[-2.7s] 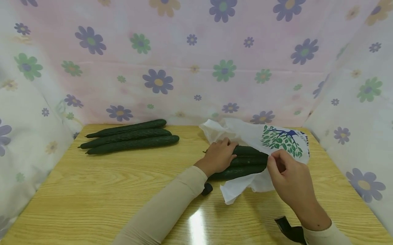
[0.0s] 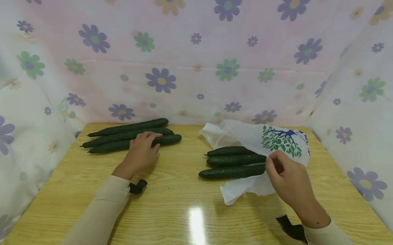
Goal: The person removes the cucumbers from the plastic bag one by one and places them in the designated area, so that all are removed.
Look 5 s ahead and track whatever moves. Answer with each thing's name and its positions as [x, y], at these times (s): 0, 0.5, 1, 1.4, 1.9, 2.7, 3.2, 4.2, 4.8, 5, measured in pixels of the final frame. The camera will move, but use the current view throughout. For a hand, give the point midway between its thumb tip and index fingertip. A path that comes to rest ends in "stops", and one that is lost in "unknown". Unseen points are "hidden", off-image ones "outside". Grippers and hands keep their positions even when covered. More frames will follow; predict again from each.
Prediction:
left hand: [166, 141] [147, 138] [145, 142] stops

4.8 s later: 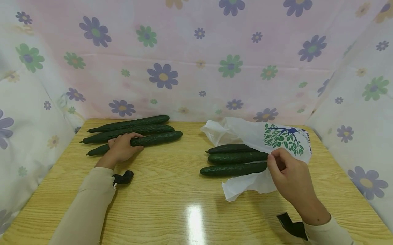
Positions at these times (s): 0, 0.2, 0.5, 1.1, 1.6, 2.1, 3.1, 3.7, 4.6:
dark green cucumber: [136, 142] [136, 142] [139, 142] [147, 139] [160, 141] [186, 143] [221, 144] [234, 140] [231, 140]
left hand: [146, 142] [146, 142] [149, 141] [158, 138] [171, 142] [195, 145] [230, 143] [242, 139] [240, 138]
right hand: [273, 159] [273, 159] [273, 159] [273, 159] [274, 159] [278, 158] [280, 155] stops

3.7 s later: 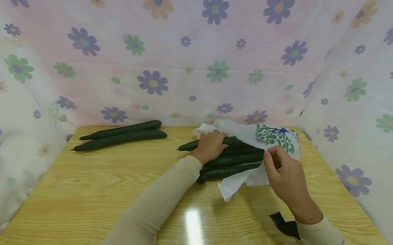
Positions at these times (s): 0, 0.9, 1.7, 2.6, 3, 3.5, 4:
left hand: [232, 142] [231, 141] [209, 145] [152, 132] [139, 134] [135, 140] [132, 144]
right hand: [269, 156] [267, 156] [264, 157] [263, 158] stops

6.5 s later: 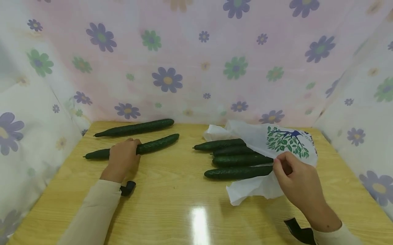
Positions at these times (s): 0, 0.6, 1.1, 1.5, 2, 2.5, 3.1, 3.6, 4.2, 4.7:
curved dark green cucumber: [133, 150] [133, 150] [133, 151] [132, 152] [132, 152] [132, 152] [132, 153] [136, 150] [142, 151] [157, 156]
left hand: [143, 150] [143, 151] [144, 151] [144, 152] [145, 152] [145, 152] [146, 152] [149, 150] [160, 149] [176, 154]

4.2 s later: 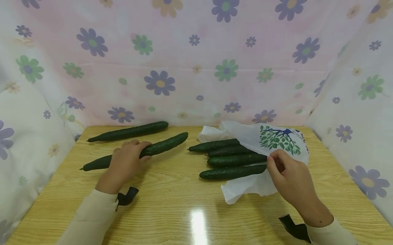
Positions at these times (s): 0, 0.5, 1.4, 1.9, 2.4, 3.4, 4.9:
curved dark green cucumber: [136, 154] [152, 158] [183, 165] [203, 162] [217, 159] [235, 154] [236, 152]
left hand: [154, 152] [170, 156] [196, 166] [212, 163] [225, 161] [247, 153] [119, 138]

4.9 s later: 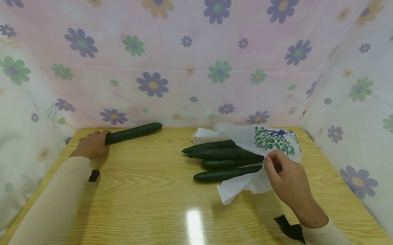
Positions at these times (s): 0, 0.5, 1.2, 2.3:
long dark green cucumber: [123, 135] [125, 138] [150, 143] hidden
left hand: [112, 140] [113, 146] [140, 150] unknown

